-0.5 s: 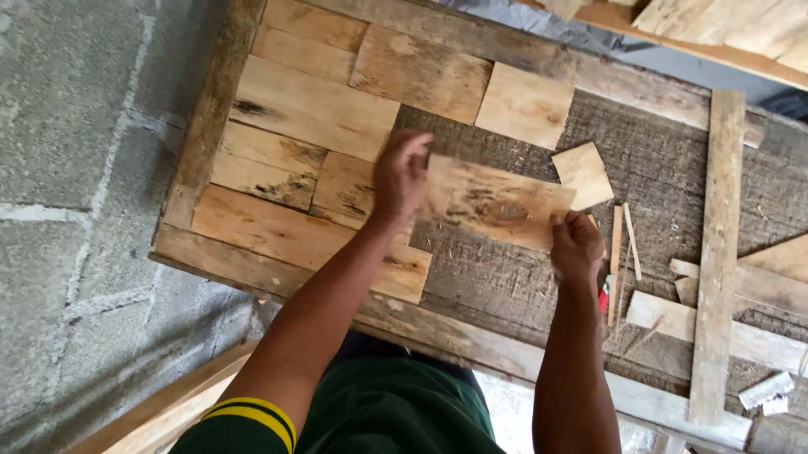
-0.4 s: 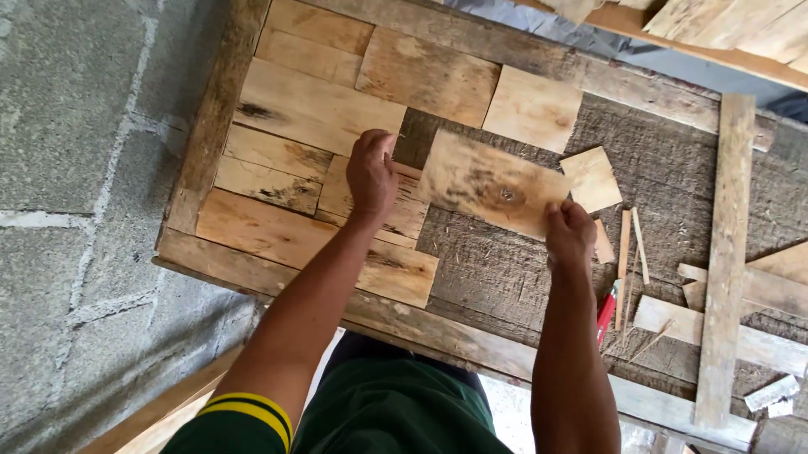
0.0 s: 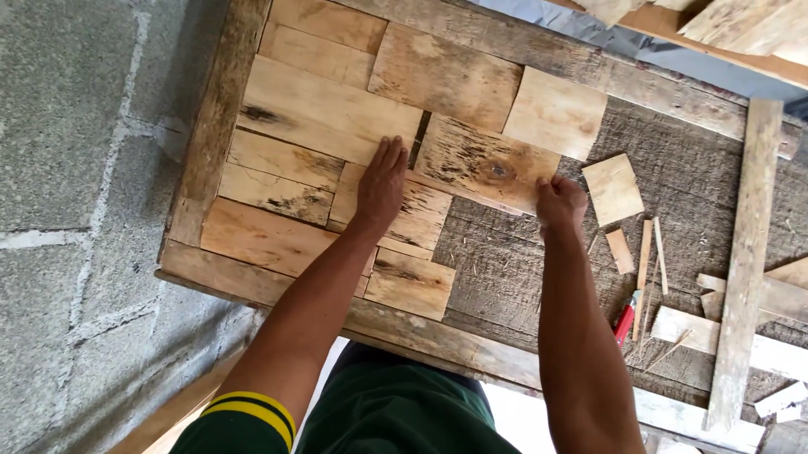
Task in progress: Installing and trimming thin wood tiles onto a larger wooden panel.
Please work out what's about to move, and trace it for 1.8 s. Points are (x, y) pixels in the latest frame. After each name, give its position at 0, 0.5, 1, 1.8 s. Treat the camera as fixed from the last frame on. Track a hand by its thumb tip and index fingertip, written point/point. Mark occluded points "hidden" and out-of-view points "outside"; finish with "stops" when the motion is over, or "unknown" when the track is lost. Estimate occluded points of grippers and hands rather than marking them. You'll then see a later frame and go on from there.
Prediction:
left hand: (395, 171)/(403, 146) (395, 171)/(414, 147) (395, 173)/(413, 150) (416, 167)/(413, 151)
right hand: (539, 176)/(536, 179) (532, 171)/(533, 174) (529, 171)/(546, 169) (498, 202)/(545, 162)

